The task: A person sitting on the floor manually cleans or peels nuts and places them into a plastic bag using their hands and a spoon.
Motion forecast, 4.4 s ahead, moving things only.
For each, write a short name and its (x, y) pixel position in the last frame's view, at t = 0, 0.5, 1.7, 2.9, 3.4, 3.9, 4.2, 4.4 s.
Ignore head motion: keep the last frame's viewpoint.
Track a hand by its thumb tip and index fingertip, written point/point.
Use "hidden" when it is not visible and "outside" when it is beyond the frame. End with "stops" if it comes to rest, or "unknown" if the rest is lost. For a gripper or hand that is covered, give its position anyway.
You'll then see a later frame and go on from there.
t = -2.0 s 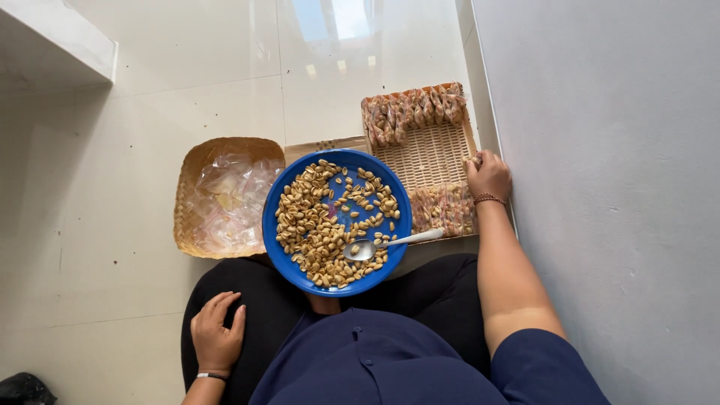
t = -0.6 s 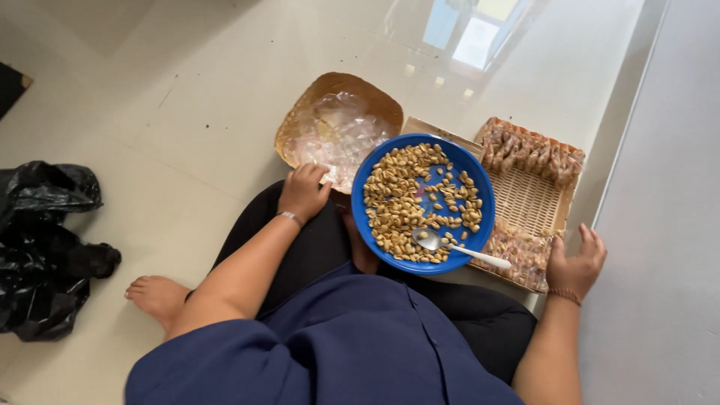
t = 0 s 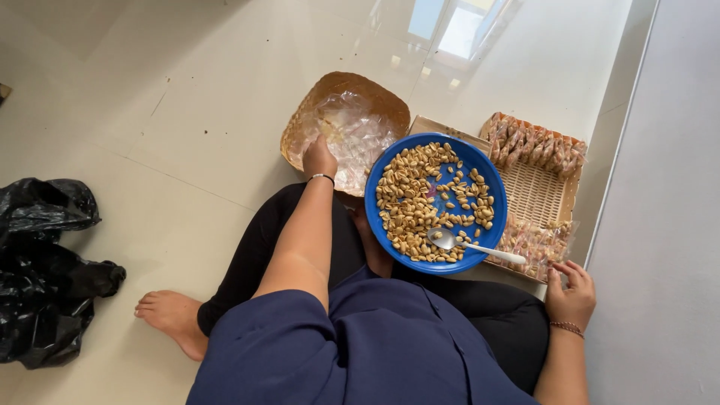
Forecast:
metal spoon: (474, 246) (474, 246) (474, 246) (474, 246) (474, 246) (476, 250) (466, 243) (497, 235)
small clear plastic bag: (323, 130) (361, 138) (460, 236) (442, 239) (433, 237) (415, 216) (410, 209) (411, 208)
left hand: (320, 154)/(323, 137) (362, 140)/(354, 121) (468, 245)/(478, 226) (450, 250)/(451, 238) (438, 243)/(440, 234) (432, 221)/(425, 215) (428, 212)/(424, 208) (427, 211)/(422, 207)
right hand: (553, 271)/(553, 265) (585, 271)/(589, 260) (471, 244)/(480, 232) (454, 237)/(445, 240) (436, 241)/(431, 241) (508, 257)/(511, 253) (509, 239)/(495, 240) (538, 235)/(522, 237)

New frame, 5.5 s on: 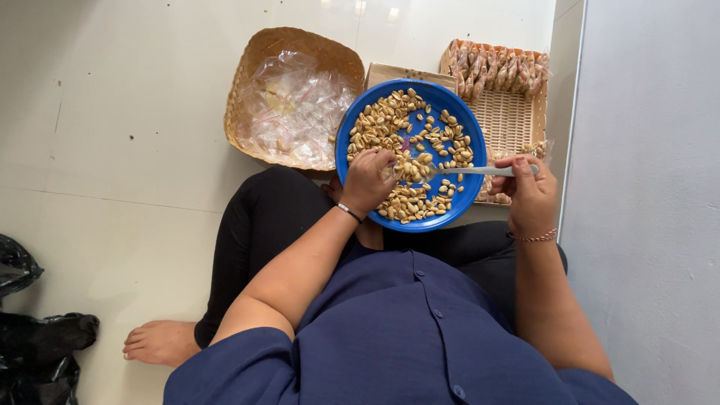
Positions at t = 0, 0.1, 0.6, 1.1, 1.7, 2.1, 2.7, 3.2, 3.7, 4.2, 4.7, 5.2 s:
metal spoon: (467, 170) (460, 170) (445, 175) (446, 178) (430, 190) (431, 191) (428, 194) (471, 178) (454, 194) (478, 185) (459, 178) (451, 179)
left hand: (399, 171)/(394, 164) (399, 172)/(394, 163) (400, 175)/(398, 165) (400, 174)/(394, 167) (414, 180)/(401, 171) (414, 183)/(403, 174) (414, 184)/(399, 171) (399, 194)/(400, 173) (406, 176)/(397, 170) (409, 174)/(398, 168) (402, 181)/(401, 170) (403, 182)/(401, 169)
right hand: (522, 157)/(504, 162) (513, 156)/(495, 162) (486, 165)/(471, 171) (487, 173)/(473, 177) (464, 203)/(455, 200) (473, 209)/(460, 204) (463, 210)/(453, 203) (513, 178)/(501, 180) (491, 184)/(478, 189) (534, 178)/(519, 181) (503, 165)/(489, 171) (487, 174)/(473, 177)

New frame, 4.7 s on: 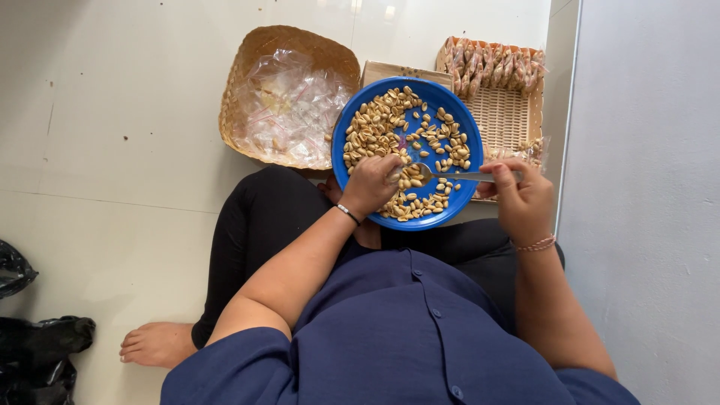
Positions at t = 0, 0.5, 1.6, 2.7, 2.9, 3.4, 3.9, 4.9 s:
metal spoon: (457, 175) (451, 177) (450, 170) (455, 173) (461, 177) (450, 191) (456, 195) (468, 203)
small clear plastic bag: (395, 175) (397, 174) (393, 171) (394, 171) (392, 174) (399, 174) (444, 188) (413, 195)
left hand: (399, 180)/(399, 168) (400, 180)/(398, 168) (406, 179)/(397, 169) (404, 179)/(397, 163) (404, 179)/(398, 164) (386, 156)/(416, 148) (444, 168)/(461, 152) (414, 187)/(417, 183)
right hand: (501, 162)/(487, 169) (485, 172)/(471, 175) (498, 170)/(483, 173) (505, 167)/(490, 170) (510, 171)/(496, 174) (477, 204)/(475, 196) (438, 194)/(440, 186) (417, 196)/(420, 190)

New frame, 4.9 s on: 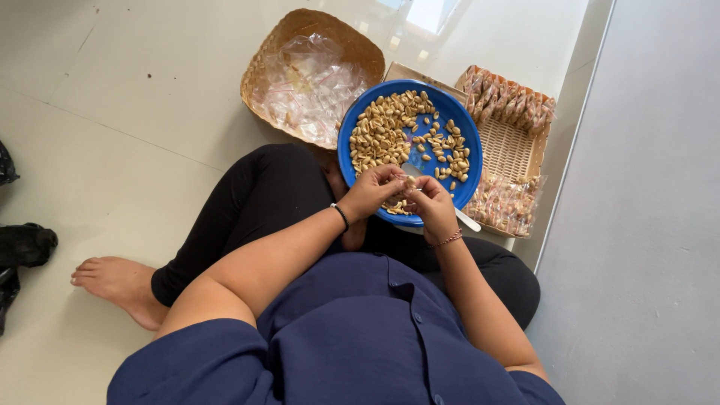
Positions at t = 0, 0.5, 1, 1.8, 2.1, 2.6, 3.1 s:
left hand: (406, 181)/(409, 177) (409, 180)/(409, 176) (411, 187)/(413, 184) (415, 193)/(416, 181) (408, 192)/(414, 183) (408, 193)/(411, 187) (411, 194)/(414, 191)
right hand: (406, 190)/(410, 185) (409, 191)/(411, 189) (413, 193)/(416, 192) (418, 191)/(420, 188) (419, 188)/(417, 188) stops

